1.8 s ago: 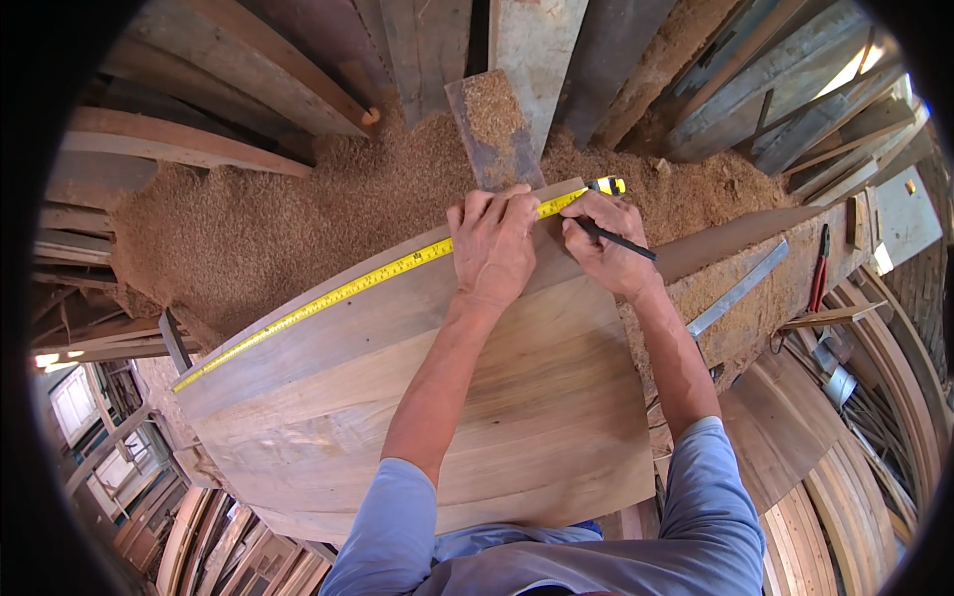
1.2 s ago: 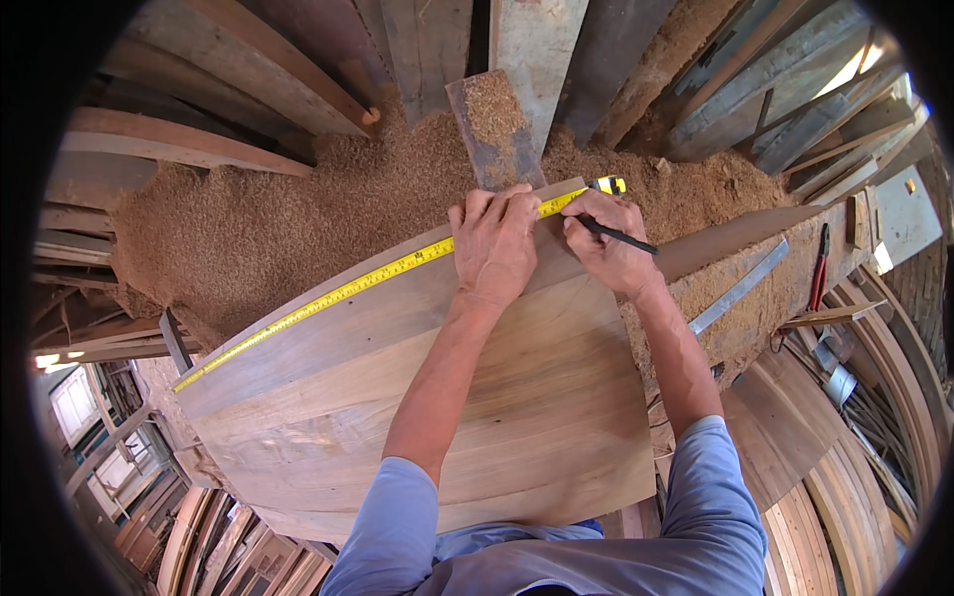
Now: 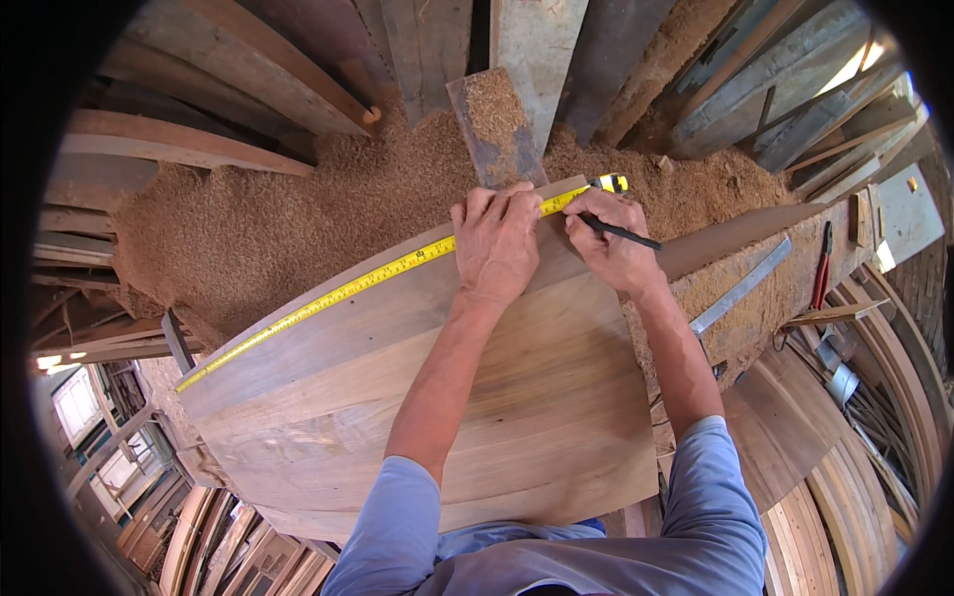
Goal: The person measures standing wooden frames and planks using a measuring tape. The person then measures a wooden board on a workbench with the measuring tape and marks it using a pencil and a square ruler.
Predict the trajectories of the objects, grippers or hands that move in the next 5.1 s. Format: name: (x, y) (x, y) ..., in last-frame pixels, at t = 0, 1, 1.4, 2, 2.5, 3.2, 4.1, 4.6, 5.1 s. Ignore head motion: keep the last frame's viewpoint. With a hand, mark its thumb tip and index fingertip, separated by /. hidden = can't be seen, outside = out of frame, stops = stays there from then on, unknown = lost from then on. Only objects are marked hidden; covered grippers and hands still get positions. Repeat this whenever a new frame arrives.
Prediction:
yellow tape measure: (611, 183) (627, 180) (648, 182) (632, 185) (634, 189) (572, 311) (445, 467) (482, 485) (482, 485)
black pencil: (619, 232) (652, 209) (674, 216) (643, 239) (642, 245) (580, 336) (454, 477) (633, 414) hidden
metal square ruler: (739, 289) (739, 289) (739, 289) (739, 289) (739, 289) (739, 289) (739, 289) (739, 289) (751, 310)
wide wooden board: (435, 380) (435, 380) (435, 380) (435, 380) (435, 380) (435, 380) (435, 380) (412, 373) (435, 364)
left hand: (537, 211)/(533, 202) (473, 298)/(425, 260) (488, 289)/(437, 248) (471, 291)/(427, 252) (468, 293)/(425, 254) (451, 307)/(429, 289) (434, 447)/(428, 436) (344, 253)/(327, 253) (368, 255)/(349, 247)
right hand: (575, 219)/(576, 214) (619, 183)/(637, 146) (641, 184)/(640, 147) (626, 195)/(630, 157) (626, 199)/(633, 163) (559, 309)/(578, 289) (440, 460)/(457, 431) (630, 396)/(647, 388) (689, 367)/(701, 356)

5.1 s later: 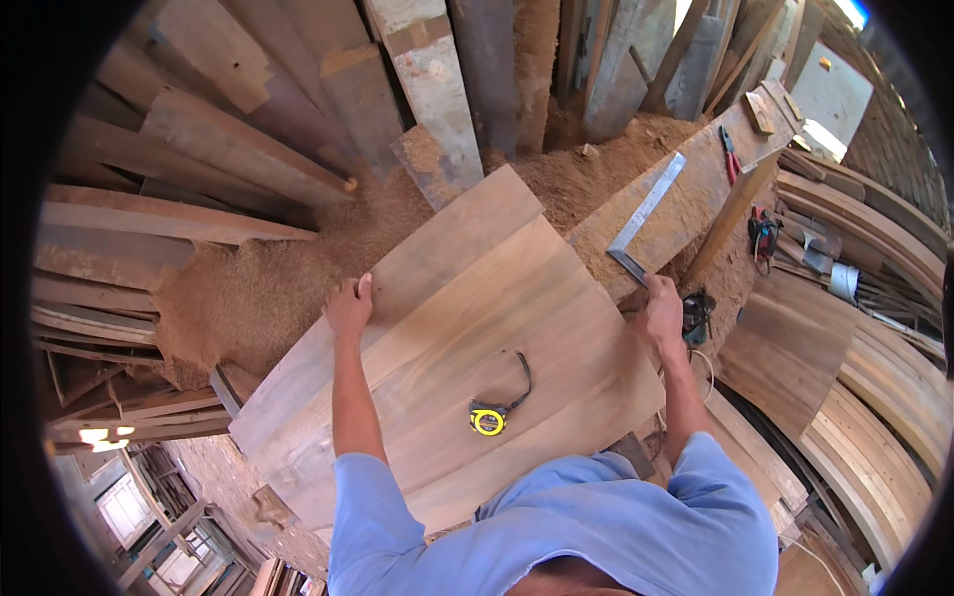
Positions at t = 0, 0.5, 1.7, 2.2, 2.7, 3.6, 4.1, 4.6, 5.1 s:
black pencil: hidden hidden (555, 254) (539, 262) (576, 233) (531, 209) (582, 287) (597, 305) (519, 219)
metal square ruler: (644, 210) (653, 229) (504, 230) (503, 214) (512, 226) (515, 230) (517, 235) (520, 235) (527, 252)
left hand: (369, 279)/(355, 281) (528, 327)/(518, 300) (454, 211)/(461, 191) (482, 231)/(486, 206) (484, 231)/(486, 207) (510, 235)/(484, 200) stops
right hand: (640, 288)/(649, 277) (622, 275)/(634, 265) (552, 258)/(555, 249) (536, 267)/(539, 246) (555, 228)/(559, 215) (525, 210)/(518, 203) (581, 290)/(576, 280) (592, 308)/(583, 295) (511, 216)/(506, 198)

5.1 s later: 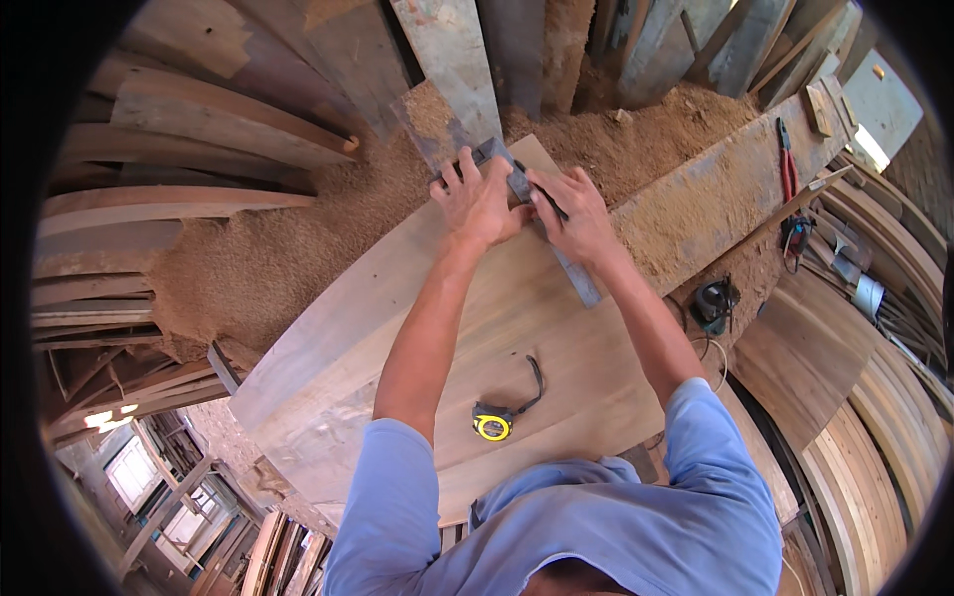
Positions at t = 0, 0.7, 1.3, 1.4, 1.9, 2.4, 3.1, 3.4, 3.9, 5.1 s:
yellow tape measure: (492, 423) (492, 423) (492, 423) (492, 423) (484, 426) (506, 397) (463, 420) (469, 359) (318, 379) (597, 205)
black pencil: (547, 200) (623, 308) (590, 259) (618, 203) hidden hidden hidden hidden (365, 328) (663, 179)
metal square ruler: (555, 246) (549, 223) (450, 261) (411, 278) (369, 343) (448, 433) (435, 454) stops
left hand: (526, 212)/(502, 166) (531, 209)/(503, 164) (375, 245)/(373, 240) (347, 298)/(346, 296) (360, 388)/(361, 391) (398, 452)/(383, 449) (374, 424)/(371, 428) (314, 422)/(314, 424) (361, 379)/(334, 392) (344, 391)/(320, 401)
right hand: (537, 195)/(532, 173) (619, 311)/(614, 298) (575, 250)/(568, 251) (608, 197)/(599, 198) (492, 426)/(485, 386) (530, 359)/(500, 350) (496, 407)/(477, 379) (496, 348)/(482, 326) (338, 371)/(337, 353) (604, 214)/(586, 187)

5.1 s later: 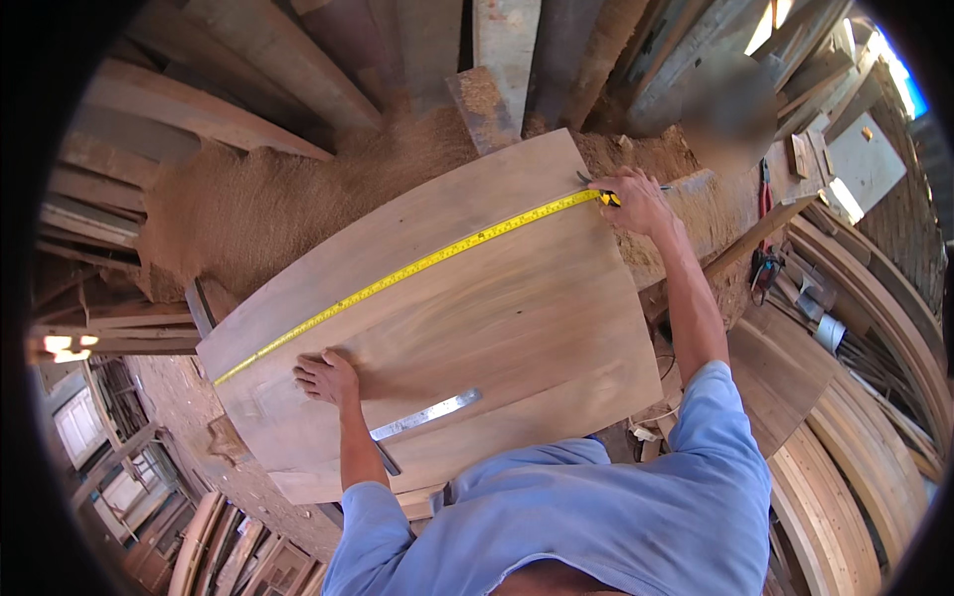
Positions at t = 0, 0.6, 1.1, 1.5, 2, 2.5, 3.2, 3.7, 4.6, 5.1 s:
yellow tape measure: (608, 197) (606, 197) (605, 197) (560, 318) (549, 386) (521, 409) (521, 408) (541, 407) (552, 389) (664, 346)
metal square ruler: (420, 417) (420, 417) (420, 417) (420, 417) (426, 412) (392, 349) (377, 361) stops
left hand: (325, 350)/(296, 358) (321, 350)/(294, 358) (321, 352)/(293, 360) (323, 343)/(293, 356) (417, 420)/(387, 403) (359, 357)/(335, 345) (382, 457)/(379, 459) (373, 453)/(364, 452) (363, 456)/(364, 446) (377, 454)/(386, 450)
right hand: (608, 210)/(596, 186) (606, 210)/(593, 188) (604, 208)/(591, 187) (558, 330)/(540, 312) (541, 395)/(539, 377) (513, 420)/(513, 401) (520, 420)/(514, 405) (540, 414)/(533, 399) (547, 412)/(551, 384) (664, 365)/(671, 347)

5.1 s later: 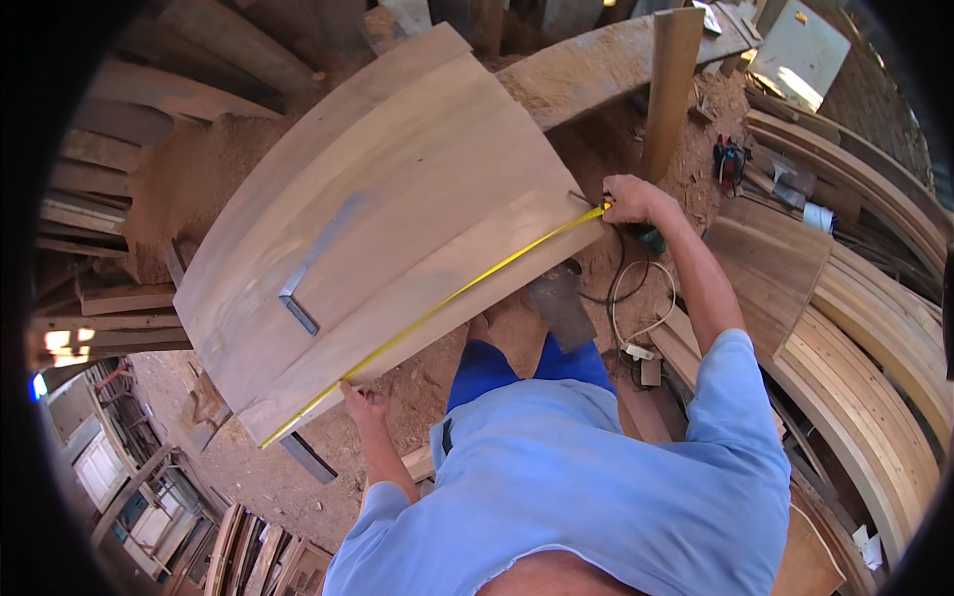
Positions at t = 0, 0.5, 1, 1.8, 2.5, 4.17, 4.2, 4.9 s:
yellow tape measure: (607, 204) (628, 207) (541, 287) (501, 289) (548, 258) (609, 204) (606, 206) (602, 209)
black pencil: hidden hidden hidden hidden hidden (643, 177) (643, 179) (610, 244)
left hand: (340, 382)/(353, 382) (470, 320)/(447, 296) (423, 355)/(432, 351) (364, 365)/(374, 362) (385, 362)/(368, 374) (542, 282)/(542, 245) stops
right hand: (608, 218)/(613, 201) (631, 216)/(618, 206) (539, 291)/(536, 286) unknown

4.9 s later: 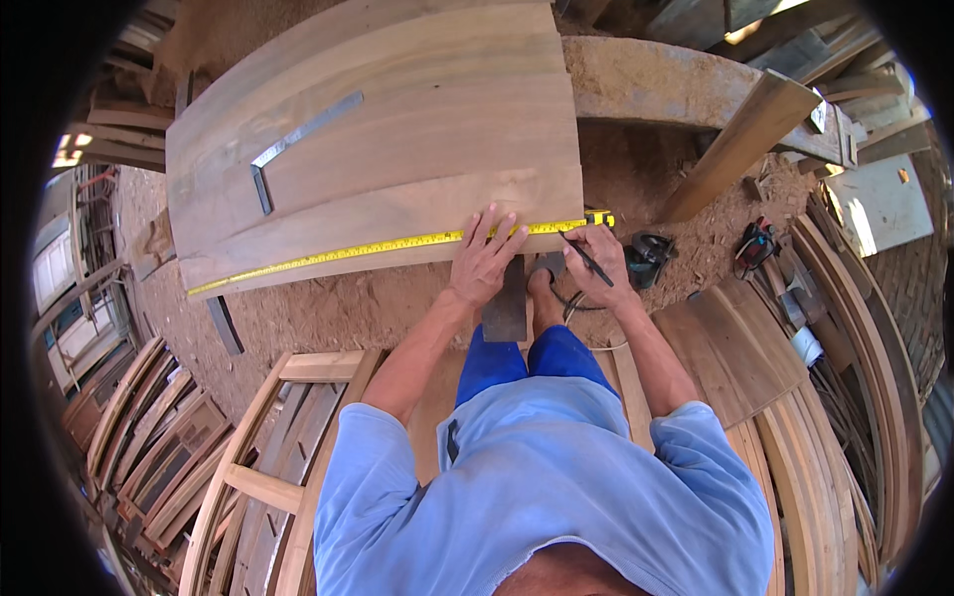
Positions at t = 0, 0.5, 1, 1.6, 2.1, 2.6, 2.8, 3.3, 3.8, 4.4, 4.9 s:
yellow tape measure: (601, 219) (593, 220) (611, 223) (601, 224) (601, 225) (602, 224) (603, 224) (602, 225) (602, 226) (615, 223) (546, 264)
left hand: (499, 258)/(524, 228) (497, 261)/(521, 233) (518, 255)/(538, 233) (504, 257)/(527, 233) stops
right hand: (571, 247)/(573, 237) (556, 249)/(558, 238) (573, 243)/(577, 236) (566, 252)/(569, 242) (562, 250)/(562, 241) (563, 249)/(564, 241) (564, 248)/(565, 239) (563, 249)/(564, 241) (610, 198)/(611, 192) (604, 228)/(614, 204) (527, 279)/(552, 259)

